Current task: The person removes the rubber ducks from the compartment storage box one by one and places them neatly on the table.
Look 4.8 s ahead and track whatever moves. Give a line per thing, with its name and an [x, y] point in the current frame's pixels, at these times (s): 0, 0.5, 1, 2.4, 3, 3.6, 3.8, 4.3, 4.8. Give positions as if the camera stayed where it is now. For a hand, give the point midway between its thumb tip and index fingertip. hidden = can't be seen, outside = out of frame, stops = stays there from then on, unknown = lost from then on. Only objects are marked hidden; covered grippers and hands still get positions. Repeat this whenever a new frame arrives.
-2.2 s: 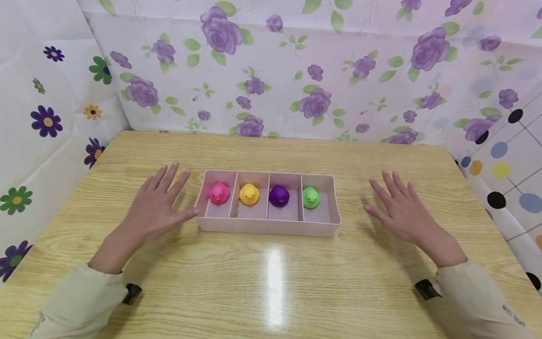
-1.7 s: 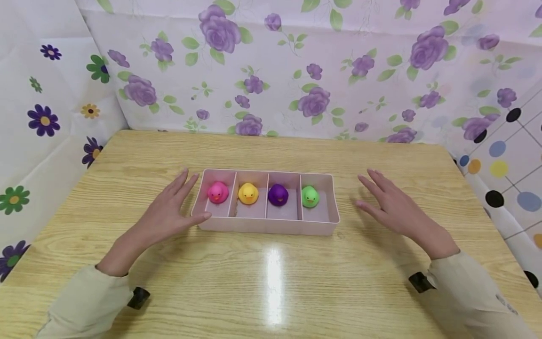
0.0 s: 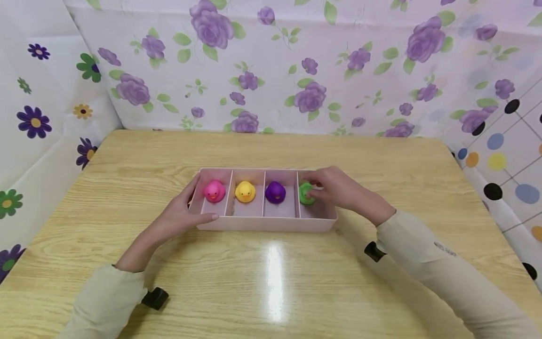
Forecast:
green rubber duck: [307, 193] [306, 194] [306, 195] [308, 194] [315, 186] [326, 180] [329, 180] [340, 177] [345, 181]
right hand: [300, 190] [296, 193] [298, 196] [302, 192] [310, 183] [320, 177] [323, 178] [335, 174] [339, 178]

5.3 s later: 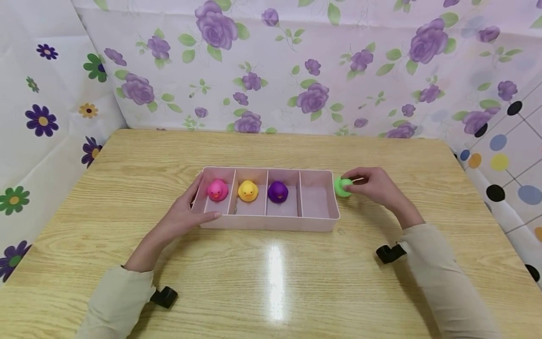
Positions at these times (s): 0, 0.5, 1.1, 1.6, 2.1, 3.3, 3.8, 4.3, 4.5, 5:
right hand: [338, 182] [336, 184] [336, 181] [340, 174] [334, 176] [294, 179] [279, 187] [274, 187] [272, 190] [270, 192]

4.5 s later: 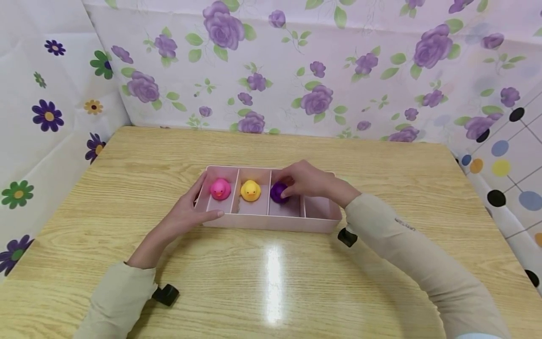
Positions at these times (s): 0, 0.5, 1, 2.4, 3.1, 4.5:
purple rubber duck: [279, 192] [279, 193] [278, 194] [289, 184] [304, 182] [343, 175]
right hand: [275, 190] [273, 192] [274, 194] [284, 182] [298, 181] [337, 173]

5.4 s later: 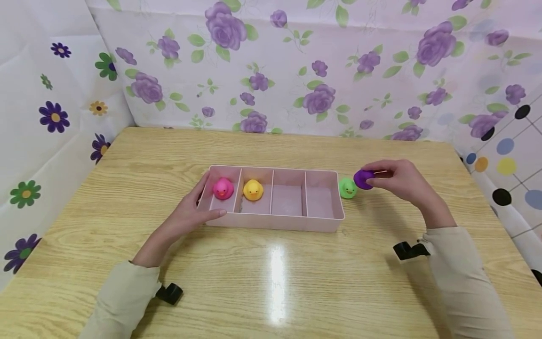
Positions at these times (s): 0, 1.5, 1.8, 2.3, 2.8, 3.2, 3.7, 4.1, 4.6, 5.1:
purple rubber duck: [364, 179] [368, 192] stops
right hand: [359, 174] [365, 187] [367, 179] [359, 175] [335, 173] [317, 171] [296, 171] [274, 171] [254, 176] [245, 184]

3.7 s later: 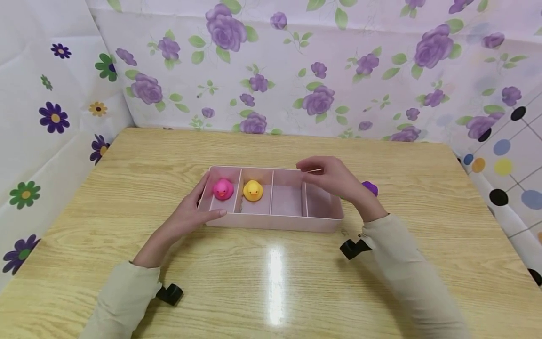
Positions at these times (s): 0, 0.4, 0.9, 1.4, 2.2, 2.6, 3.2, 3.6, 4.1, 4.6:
yellow rubber duck: [252, 190] [252, 190] [252, 190] [252, 190] [250, 191] [249, 193] [252, 190] [254, 190] [261, 185] [274, 180]
right hand: [295, 172] [274, 172] [254, 177] [245, 185] [245, 191] [245, 193] [247, 189] [249, 188] [256, 181] [270, 177]

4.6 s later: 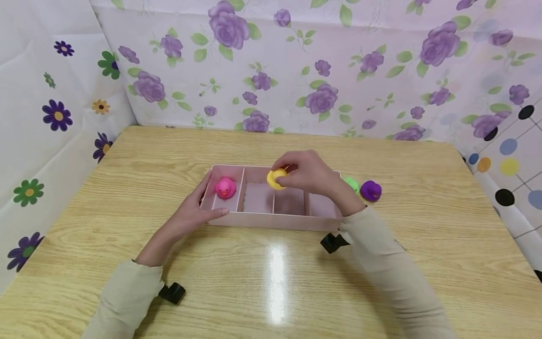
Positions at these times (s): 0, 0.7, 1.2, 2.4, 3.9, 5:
yellow rubber duck: [277, 179] [311, 169] [328, 168] [365, 172] [395, 189] [393, 193]
right hand: [272, 176] [304, 166] [321, 165] [358, 168] [388, 184] [390, 184]

